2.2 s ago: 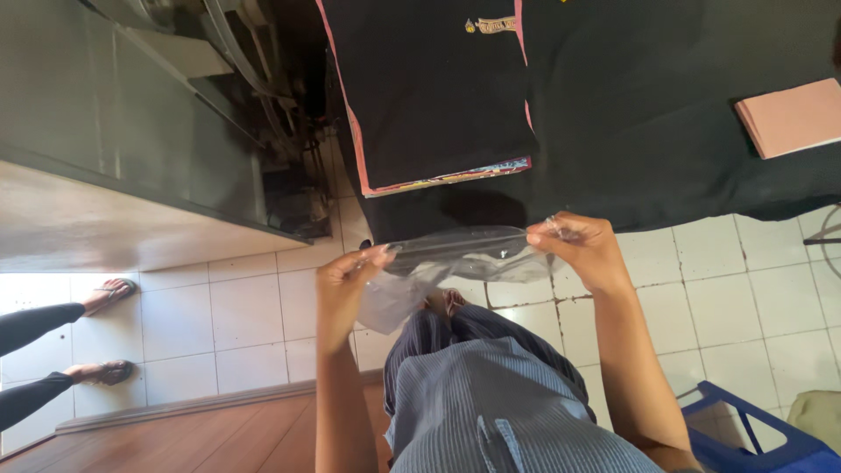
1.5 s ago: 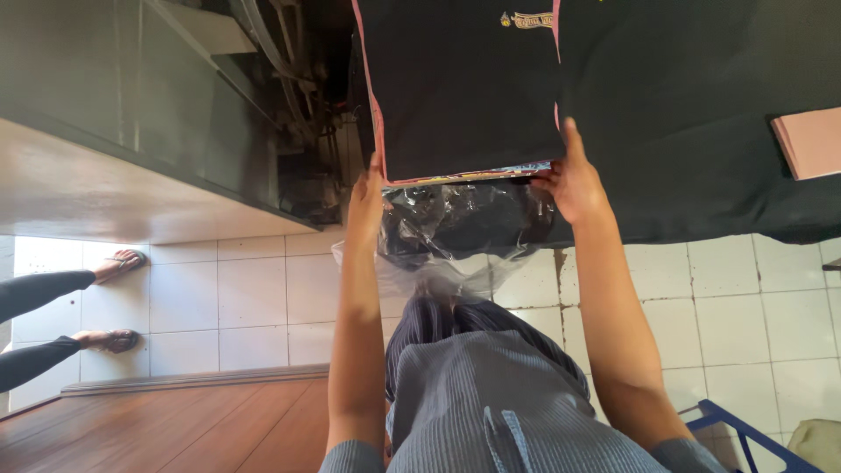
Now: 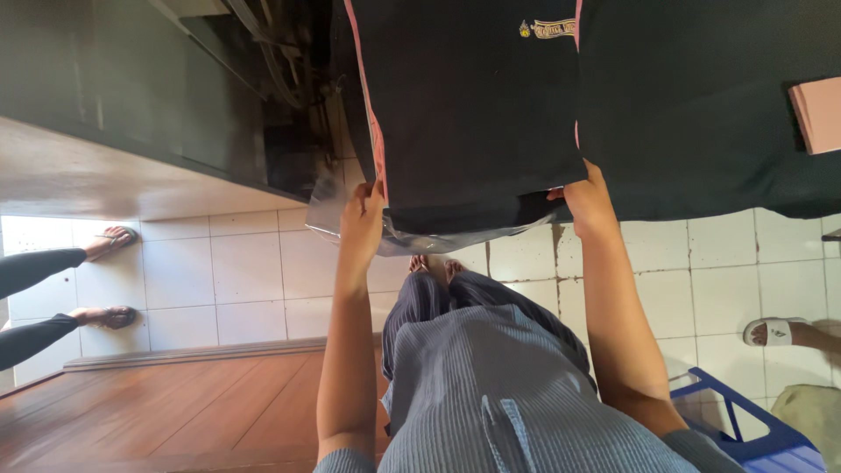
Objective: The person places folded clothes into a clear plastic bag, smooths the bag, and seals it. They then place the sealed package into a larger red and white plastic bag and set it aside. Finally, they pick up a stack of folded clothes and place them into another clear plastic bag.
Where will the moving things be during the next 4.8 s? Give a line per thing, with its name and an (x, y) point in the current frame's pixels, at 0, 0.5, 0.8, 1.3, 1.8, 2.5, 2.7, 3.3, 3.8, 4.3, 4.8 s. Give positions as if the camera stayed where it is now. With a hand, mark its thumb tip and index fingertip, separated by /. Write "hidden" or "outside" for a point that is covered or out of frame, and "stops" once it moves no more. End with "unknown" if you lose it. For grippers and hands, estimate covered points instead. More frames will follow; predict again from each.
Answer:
clear plastic bag: (427, 240) (440, 242) (457, 239) (454, 261) (460, 250) (475, 239) (505, 230) (474, 229) (484, 251) (490, 256) (490, 243)
left hand: (377, 184)/(382, 192) (377, 214)/(398, 216) (414, 270)/(421, 235) (421, 272)/(423, 260) (391, 220)/(392, 214) (362, 217)/(371, 217) (375, 232)/(377, 222) (353, 204)/(364, 212) (358, 195)/(372, 212) (340, 190)/(353, 200) (347, 181)/(359, 196)
right hand: (562, 159)/(547, 167) (499, 250)/(504, 223) (480, 259)/(477, 213) (510, 250)/(518, 208) (535, 234)/(533, 236) (580, 218)/(578, 217) (625, 192)/(620, 187) (595, 194)/(585, 194) (674, 236)/(648, 258) (677, 296)/(672, 282) (703, 288)/(689, 274)

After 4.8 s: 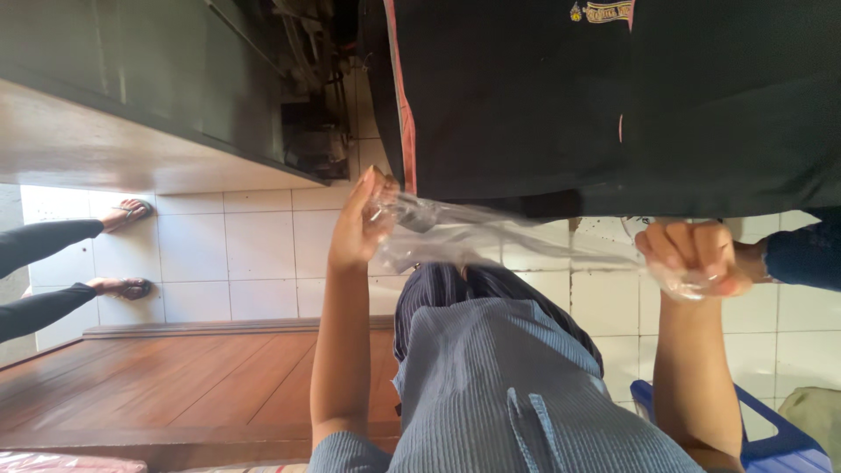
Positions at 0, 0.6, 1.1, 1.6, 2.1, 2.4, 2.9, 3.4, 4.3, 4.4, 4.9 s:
clear plastic bag: (506, 240) (509, 246) (487, 249) (496, 237) (491, 235) (485, 228) (480, 220) (477, 203) (490, 202) stops
left hand: (363, 174)/(375, 190) (310, 181)/(333, 214) (372, 213)/(345, 240) (408, 234)/(411, 216) (384, 259)/(396, 189) (386, 256)/(397, 215) (392, 249)/(402, 219) (384, 189)/(376, 187) (405, 188)/(400, 183) (406, 188)/(401, 182) (399, 180)/(399, 175)
right hand: (725, 294)/(711, 279) (745, 300)/(713, 295) (621, 259)/(626, 253) (597, 250)/(608, 229) (599, 275)/(595, 263) (593, 247)/(613, 251) (572, 216)/(581, 200) (564, 188)/(580, 188) (571, 177)/(594, 173) (573, 179)/(594, 172) (588, 169)/(603, 158)

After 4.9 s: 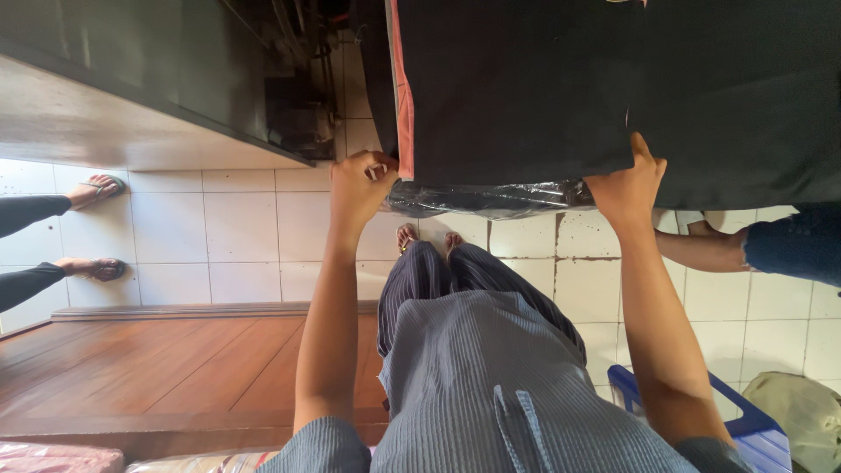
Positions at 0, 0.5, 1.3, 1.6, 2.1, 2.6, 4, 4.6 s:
clear plastic bag: (489, 198) (491, 199) (492, 201) (505, 204) (501, 210) (490, 211) (492, 201) (497, 199)
left hand: (393, 169)/(394, 164) (394, 169)/(393, 162) (394, 160)/(391, 155) (402, 155)/(396, 156) (402, 138)/(397, 134) (393, 173)/(384, 143) (391, 193)/(399, 197) (382, 168)/(386, 166)
right hand: (584, 164)/(600, 153) (582, 149)/(598, 130) (591, 153)/(604, 137) (602, 137)/(620, 143) (608, 118)/(620, 125) (606, 181)/(601, 146) (591, 183)/(591, 176) (624, 178)/(620, 171)

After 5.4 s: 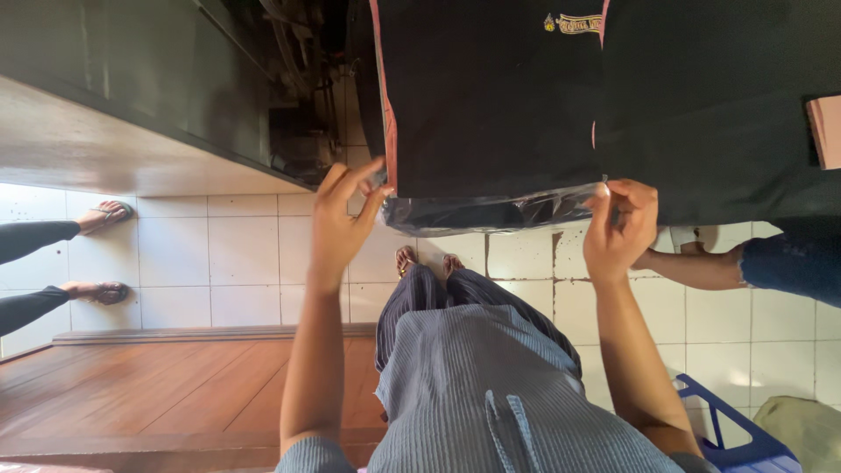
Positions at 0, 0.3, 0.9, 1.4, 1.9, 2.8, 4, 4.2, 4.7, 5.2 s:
clear plastic bag: (493, 213) (492, 214) (492, 202) (491, 191) (516, 179) (490, 217) (485, 192) (484, 158) (487, 175) (489, 184)
stack of folded shirts with black top: (491, 81) (491, 81) (491, 81) (491, 81) (491, 81) (486, 102) (475, 77) (475, 77) (484, 96) (486, 93)
left hand: (386, 193)/(383, 173) (382, 189)/(383, 190) (397, 174)/(399, 169) (405, 134)/(404, 132) (409, 121)/(407, 110) (395, 193)/(385, 183) (390, 131)/(382, 132) (387, 60)/(377, 62) (384, 168)/(384, 145) (394, 166)/(390, 134)
right hand: (602, 188)/(610, 184) (608, 185)/(608, 177) (596, 147)/(598, 146) (594, 128)/(606, 128) (621, 115)/(617, 115) (587, 172)/(574, 157) (579, 121)/(599, 119) (577, 56)/(590, 56) (560, 162)/(557, 133) (580, 142)/(561, 131)

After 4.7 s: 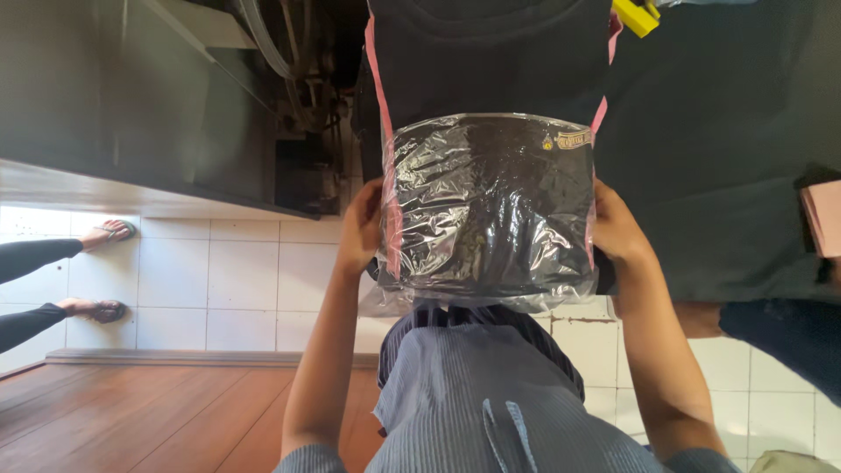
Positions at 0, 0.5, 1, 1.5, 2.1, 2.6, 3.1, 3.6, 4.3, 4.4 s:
clear plastic bag: (489, 214) (490, 222) (490, 254) (498, 224) (458, 213) (440, 230) (423, 219) (400, 227) (434, 119) (451, 111)
stack of folded shirts with black top: (489, 145) (491, 140) (491, 170) (501, 135) (534, 163) (493, 180) (486, 191) (465, 197) (498, 186) (510, 178)
left hand: (390, 202)/(391, 179) (400, 200)/(397, 169) (388, 184)/(392, 174) (401, 162)/(402, 147) (475, 106)/(463, 108) (543, 300)/(571, 312) (504, 283)/(491, 272) (464, 249)/(437, 262) (418, 168)/(419, 181) (418, 169)/(407, 191)
right hand: (561, 206)/(559, 178) (581, 187)/(563, 175) (587, 177)/(577, 160) (616, 119)/(578, 113) (580, 238)/(593, 213) (531, 147)/(530, 121) (410, 163)/(344, 136) (372, 166)/(355, 148) (530, 84)/(524, 125) (552, 89)/(532, 131)

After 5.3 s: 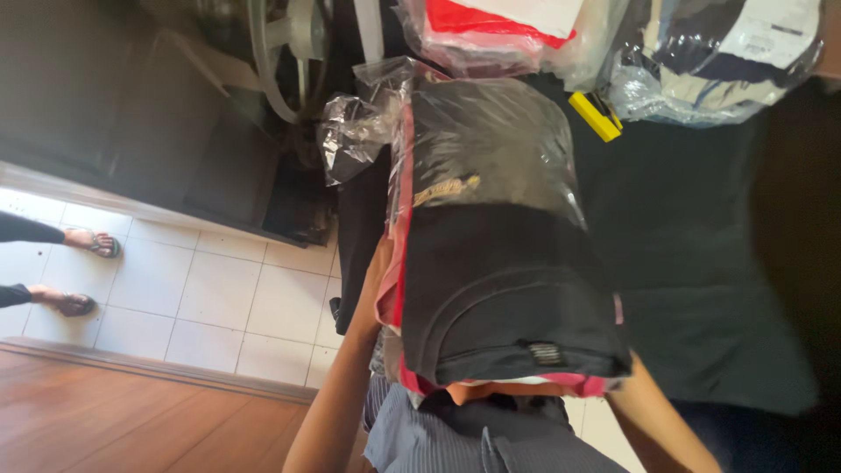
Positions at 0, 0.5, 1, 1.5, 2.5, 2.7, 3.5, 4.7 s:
clear plastic bag: (473, 145) (475, 158) (478, 168) (475, 166) (484, 181) (477, 182) (476, 186) (477, 192)
stack of folded shirts with black top: (499, 234) (497, 249) (497, 252) (490, 252) (495, 259) stops
left hand: (399, 237)/(400, 219) (372, 166)/(375, 154) (415, 236)/(383, 197) (403, 186)/(381, 159) (406, 193)/(378, 165) (396, 219)/(377, 191) (380, 218)/(371, 196) (413, 190)/(377, 151)
right hand: (558, 293)/(525, 293) (611, 188)/(598, 166) (588, 252)/(582, 208) (568, 181)/(549, 164) (571, 214)/(563, 181) (586, 230)/(577, 200) (586, 215)/(582, 183) (557, 201)/(562, 152)

